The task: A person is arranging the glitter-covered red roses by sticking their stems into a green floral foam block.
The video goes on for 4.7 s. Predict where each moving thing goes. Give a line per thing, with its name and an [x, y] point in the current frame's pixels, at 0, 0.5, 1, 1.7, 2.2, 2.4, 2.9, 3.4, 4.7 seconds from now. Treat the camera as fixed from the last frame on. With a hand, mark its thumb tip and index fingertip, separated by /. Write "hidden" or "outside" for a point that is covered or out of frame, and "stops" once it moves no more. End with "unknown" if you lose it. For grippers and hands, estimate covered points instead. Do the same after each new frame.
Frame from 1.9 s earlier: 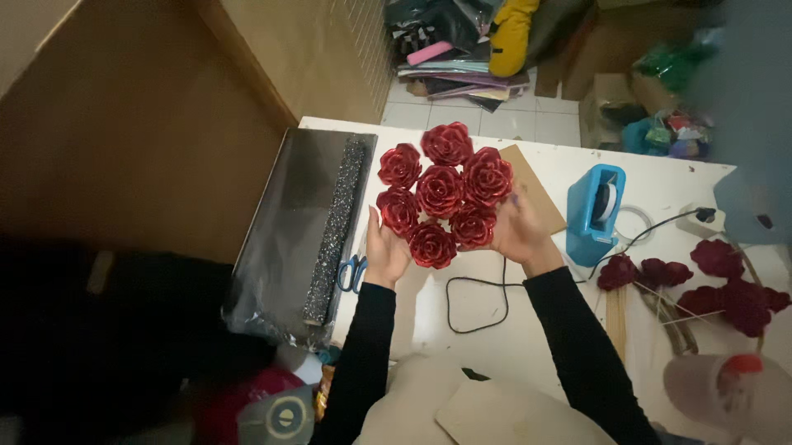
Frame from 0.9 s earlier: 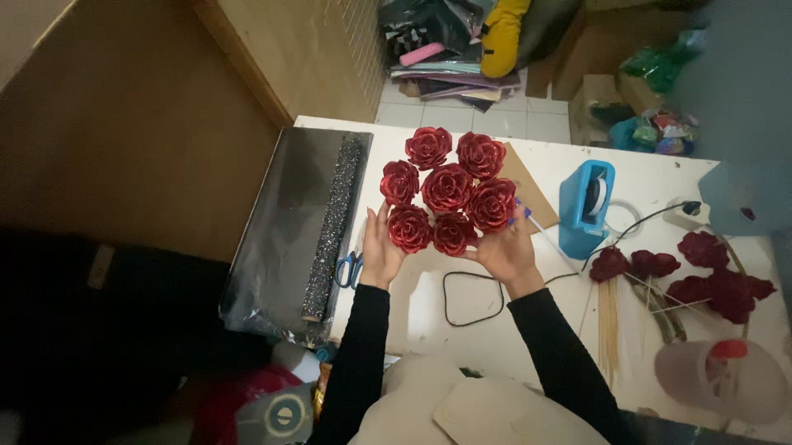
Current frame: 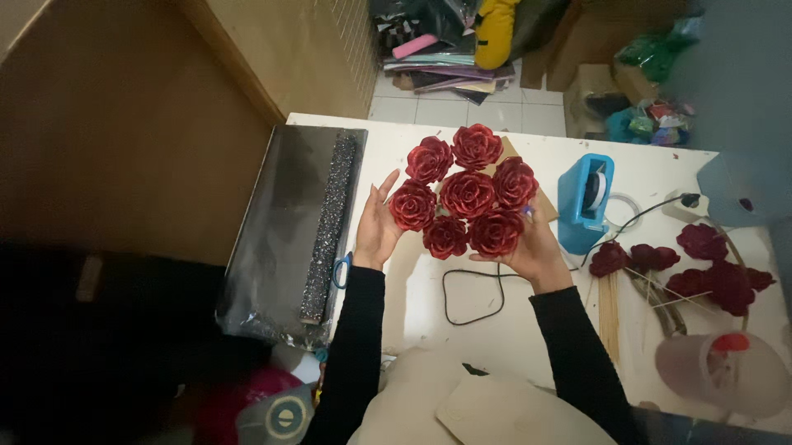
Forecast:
red rose bouquet in cardboard-wrapped foam block: [467, 198] [460, 203] [459, 196] [445, 183] [441, 165] [445, 164] [444, 168] [441, 171] [440, 177]
left hand: [374, 193]/[396, 179] [376, 196]/[400, 183] [378, 191]/[404, 175] [349, 186]/[379, 170] [357, 178]/[384, 164] [361, 175]/[386, 162] [429, 214]/[405, 196] [463, 229]/[441, 213] [438, 231]/[435, 204]
right hand: [537, 194]/[486, 198] [542, 206]/[497, 196] [541, 194]/[494, 184] [527, 177]/[479, 168] [526, 166]/[479, 164] [523, 168]/[477, 167] [459, 207]/[474, 187] [458, 206]/[457, 204] [459, 198]/[458, 193]

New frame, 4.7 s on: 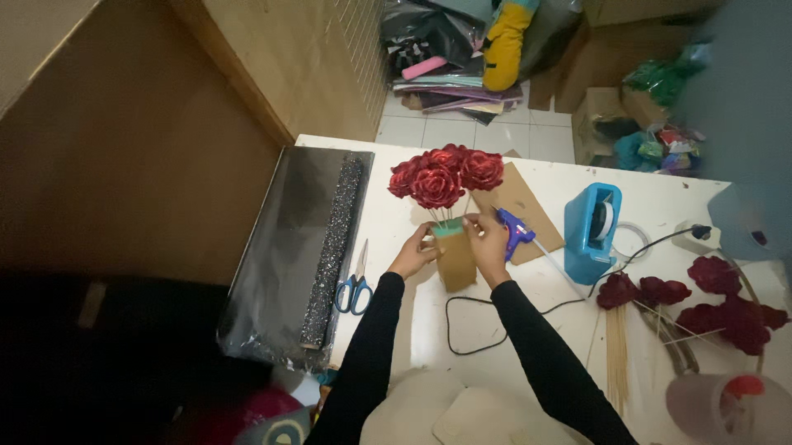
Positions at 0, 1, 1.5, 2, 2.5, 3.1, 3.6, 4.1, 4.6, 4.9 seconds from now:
red rose bouquet in cardboard-wrapped foam block: [447, 200] [451, 200] [459, 200] [467, 209] [446, 243] [457, 230] [455, 224] [448, 221] stops
left hand: [443, 255]/[441, 228] [445, 254]/[439, 223] [443, 256]/[440, 219] [440, 247]/[435, 217] [367, 250]/[395, 247] [378, 225]/[406, 219] [382, 222]/[407, 214] [377, 220]/[401, 211] [378, 217]/[401, 208] [379, 213]/[401, 208]
right hand: [466, 223]/[464, 217] [467, 226]/[466, 228] [538, 203]/[511, 203] [529, 197]/[486, 195] [526, 225]/[479, 223] [540, 209]/[480, 212] [533, 216]/[473, 215] [524, 211]/[470, 212] [522, 209]/[468, 208] [524, 204]/[469, 203]

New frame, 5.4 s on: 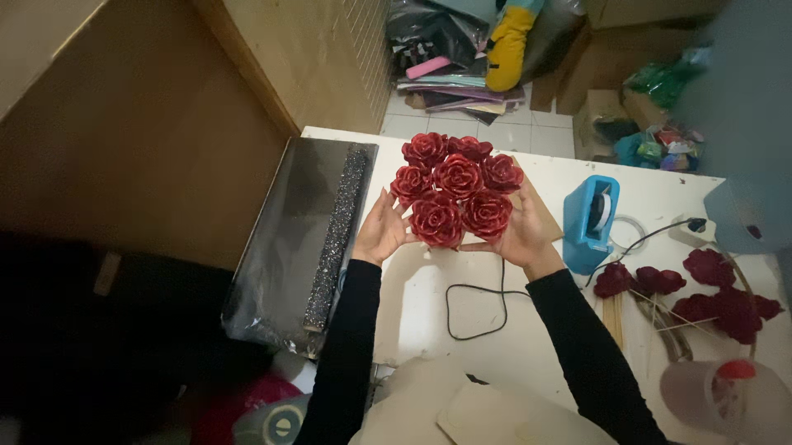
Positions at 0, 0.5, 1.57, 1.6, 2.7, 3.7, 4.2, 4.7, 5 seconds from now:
left hand: [385, 195]/[403, 191] [393, 190]/[407, 182] [422, 243]/[413, 229] [425, 244]/[416, 231] [464, 252]/[439, 240] [463, 258]/[437, 235] [445, 242]/[432, 221] [441, 242]/[430, 222] [447, 235]/[445, 219]
right hand: [530, 186]/[473, 188] [531, 181]/[476, 187] [474, 230]/[484, 220] [472, 231]/[481, 222] [462, 241]/[468, 231] [494, 230]/[501, 221] [460, 225]/[463, 221] [455, 236]/[476, 218] [446, 262]/[466, 226]

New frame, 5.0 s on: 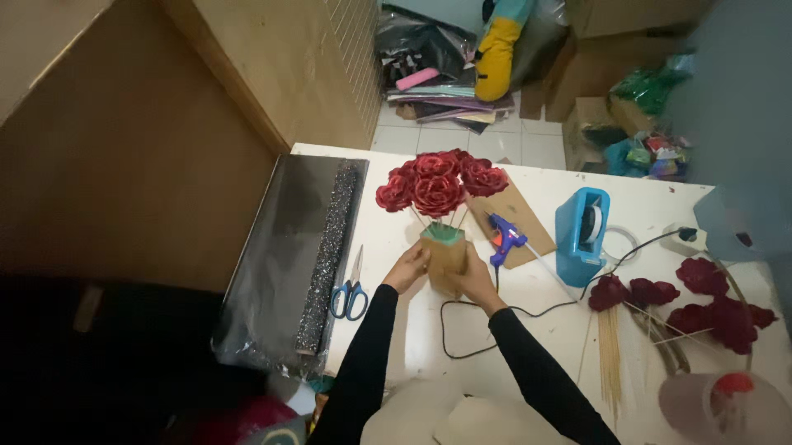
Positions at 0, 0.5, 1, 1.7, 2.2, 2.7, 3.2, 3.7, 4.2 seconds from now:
red rose bouquet in cardboard-wrapped foam block: [441, 208] [449, 206] [446, 219] [443, 206] [441, 209] [439, 196] [448, 219] [450, 226] [443, 206]
left hand: [438, 252]/[436, 234] [463, 260]/[434, 231] [449, 275]/[438, 239] [442, 256]/[429, 229] [440, 247]/[426, 221] [439, 231]/[426, 212] [448, 250]/[436, 241] [449, 258]/[439, 248] [443, 248]/[430, 230]
right hand: [437, 279]/[456, 241] [437, 282]/[461, 247] [440, 291]/[459, 244] [504, 237]/[499, 218] [519, 190]/[478, 199] [510, 189]/[481, 181] [459, 231]/[462, 233] [464, 240]/[465, 243] [496, 215]/[490, 206]

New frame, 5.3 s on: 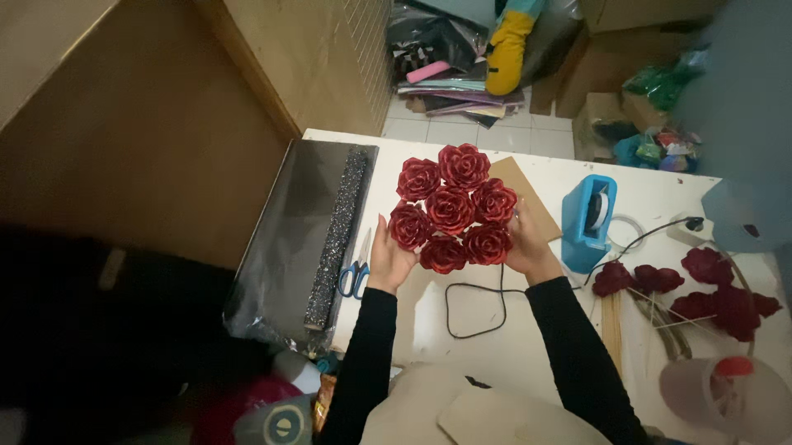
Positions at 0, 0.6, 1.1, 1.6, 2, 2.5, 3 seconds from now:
red rose bouquet in cardboard-wrapped foam block: [452, 210] [454, 212] [455, 212] [455, 210] [454, 205] [451, 189] [460, 182]
left hand: [383, 218]/[406, 209] [390, 212]/[415, 206] [383, 221]/[399, 207] [389, 235]/[405, 220] [389, 220]/[409, 208] [402, 219]/[403, 193] [453, 231]/[442, 206]
right hand: [521, 196]/[474, 198] [521, 198]/[473, 200] [525, 204]/[478, 201] [518, 196]/[470, 197] [522, 196]/[473, 197] [519, 176]/[476, 177] [538, 169]/[501, 170]

